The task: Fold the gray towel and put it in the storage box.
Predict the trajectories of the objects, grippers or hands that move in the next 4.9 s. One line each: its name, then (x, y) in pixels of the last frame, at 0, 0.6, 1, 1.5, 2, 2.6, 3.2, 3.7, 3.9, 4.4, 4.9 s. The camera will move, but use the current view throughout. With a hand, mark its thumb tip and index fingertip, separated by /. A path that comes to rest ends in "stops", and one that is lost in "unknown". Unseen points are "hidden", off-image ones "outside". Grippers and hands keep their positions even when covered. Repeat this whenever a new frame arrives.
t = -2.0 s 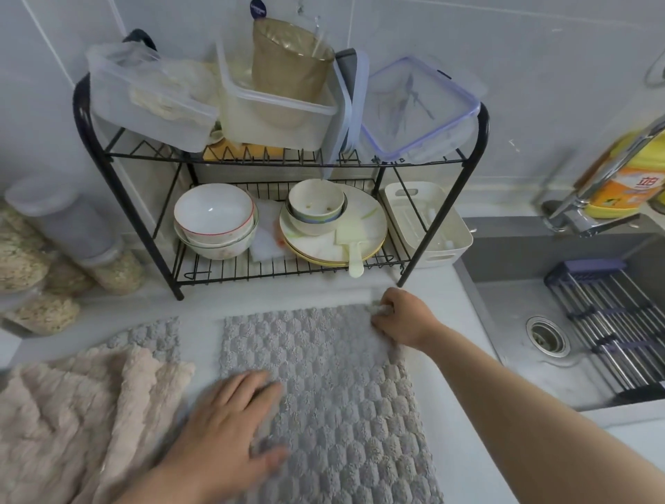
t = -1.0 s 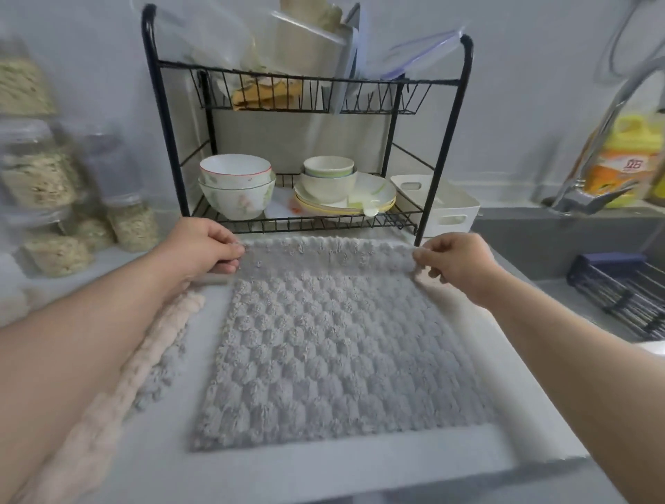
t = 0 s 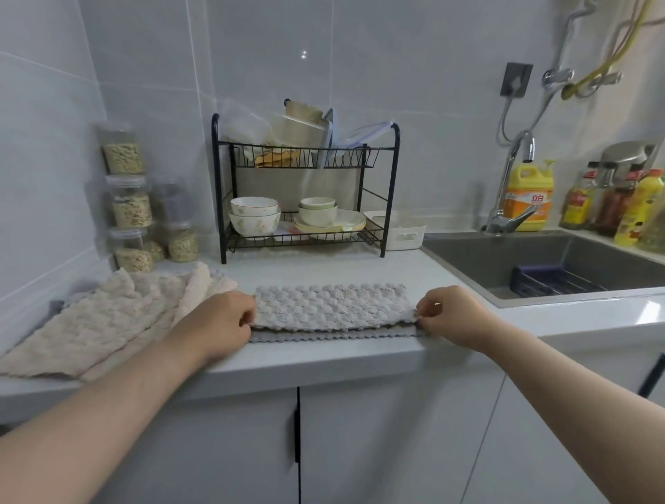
gray textured towel: (332, 310) (331, 312) (331, 312) (342, 314) (343, 314) (361, 312) (394, 297) (354, 309) (335, 317) (327, 314) (336, 310)
left hand: (241, 324)/(248, 327) (236, 327)/(246, 330) (282, 288)/(294, 282) (319, 325)/(305, 289) (319, 326)/(305, 289) (340, 308)/(331, 279) (381, 297)/(362, 275) (252, 289)/(258, 281) (250, 292)/(253, 292) (286, 275)/(293, 262) (344, 313)/(317, 283)
right hand: (424, 321)/(420, 319) (422, 330)/(426, 334) (390, 292)/(383, 289) (399, 291)/(404, 297) (399, 293)/(405, 294) (407, 284)/(404, 266) (429, 258)/(425, 241) (360, 258)/(357, 255) (319, 279)/(322, 286) (338, 284)/(314, 276) (351, 301)/(352, 281)

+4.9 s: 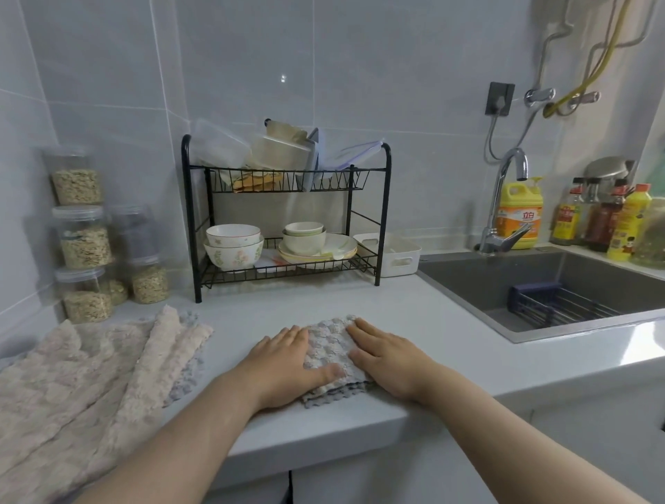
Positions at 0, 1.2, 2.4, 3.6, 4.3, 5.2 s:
gray textured towel: (332, 358) (341, 324) (333, 327) (337, 325) (344, 277) outside
left hand: (343, 366)/(308, 324) (313, 324)/(319, 313) (318, 333)/(310, 299) (317, 325)/(308, 309) (319, 282)/(324, 274) outside
right hand: (349, 347)/(348, 320) (366, 323)/(363, 305) (347, 336)/(360, 302) (360, 320)/(363, 302) (367, 280)/(367, 261) outside

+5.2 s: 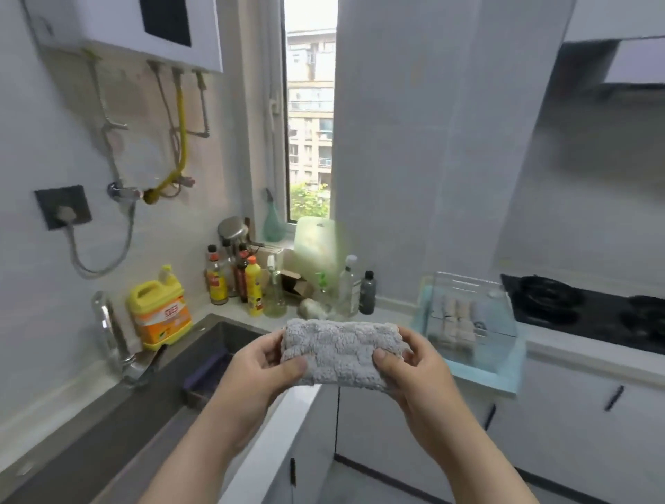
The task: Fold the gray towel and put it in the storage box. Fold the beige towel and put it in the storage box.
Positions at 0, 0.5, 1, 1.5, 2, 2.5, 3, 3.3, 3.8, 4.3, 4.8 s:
gray textured towel: (342, 353) (444, 283) (464, 259) (489, 257) (490, 277) (483, 335) (482, 341) (478, 337) (481, 334) stops
left hand: (314, 365)/(312, 332) (419, 287)/(423, 273) (444, 263)/(447, 265) (474, 256)/(480, 256) (470, 264)/(471, 268) (455, 286)/(450, 296) (453, 286)/(449, 292) (453, 286)/(448, 291) (453, 282)/(449, 288) (441, 243)/(447, 239) (464, 240)/(453, 241)
right hand: (373, 357)/(378, 329) (468, 297)/(476, 281) (480, 269)/(491, 255) (500, 269)/(500, 252) (492, 289)/(488, 274) (486, 342)/(482, 330) (482, 331)/(486, 337) (474, 329)/(473, 333) (473, 322)/(479, 330) (480, 253)/(478, 245) (493, 249)/(491, 236)

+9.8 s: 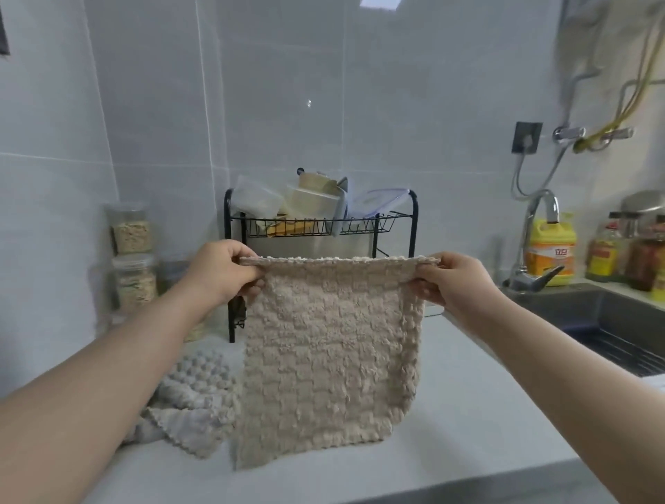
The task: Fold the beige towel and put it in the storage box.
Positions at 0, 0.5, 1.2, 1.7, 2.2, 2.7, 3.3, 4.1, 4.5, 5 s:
beige textured towel: (330, 355) (363, 324) (346, 418) (347, 411) (346, 418) (350, 409) (361, 448) (354, 454) (348, 437) (360, 435)
left hand: (260, 273)/(259, 269) (274, 331)/(274, 324) (323, 450)/(314, 379) (323, 390)/(298, 350) (282, 348)/(277, 351) (268, 355)/(279, 354) (267, 426)/(278, 426) (279, 474)/(265, 497) (337, 452)/(317, 386) (339, 462)/(312, 385)
right hand: (416, 274)/(415, 272) (447, 307)/(442, 303) (392, 421)/(390, 380) (366, 374)/(374, 349) (392, 338)/(390, 336) (413, 330)/(409, 332) (444, 414)/(447, 411) (446, 437)/(458, 447) (374, 406)/(383, 382) (415, 389)/(422, 403)

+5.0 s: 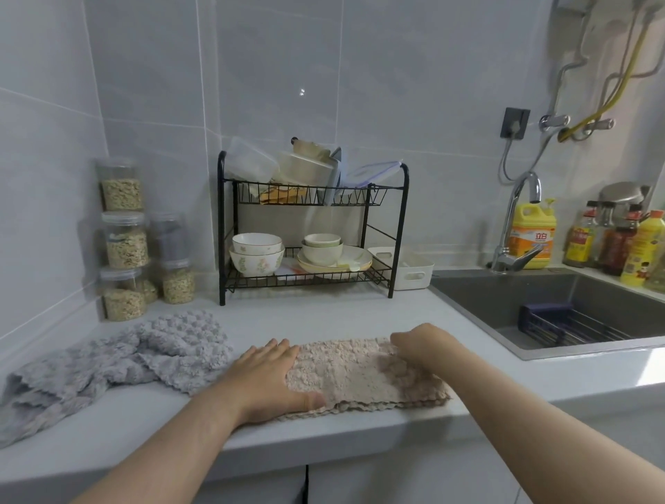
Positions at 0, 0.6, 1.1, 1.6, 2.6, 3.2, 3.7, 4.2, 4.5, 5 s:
beige textured towel: (348, 374) (362, 374) (406, 356) (362, 365) (343, 374) (357, 372) (323, 331) (332, 330) (340, 331) (338, 338)
left hand: (327, 400)/(302, 339) (348, 368)/(327, 331) (405, 361)/(380, 340) (266, 336)/(261, 343) (344, 381)/(333, 331) (335, 351)/(331, 348) (307, 336)/(312, 318) (309, 341)/(312, 319) (315, 331)/(318, 311) (295, 343)/(310, 322)
right hand: (400, 342)/(406, 355) (408, 344)/(410, 316) (436, 313)/(435, 289) (359, 300)/(355, 278) (354, 348)/(353, 327) (379, 331)/(378, 313) (360, 307)/(355, 328) (359, 340)/(353, 333) (365, 336)/(358, 312) (367, 343)/(352, 328)

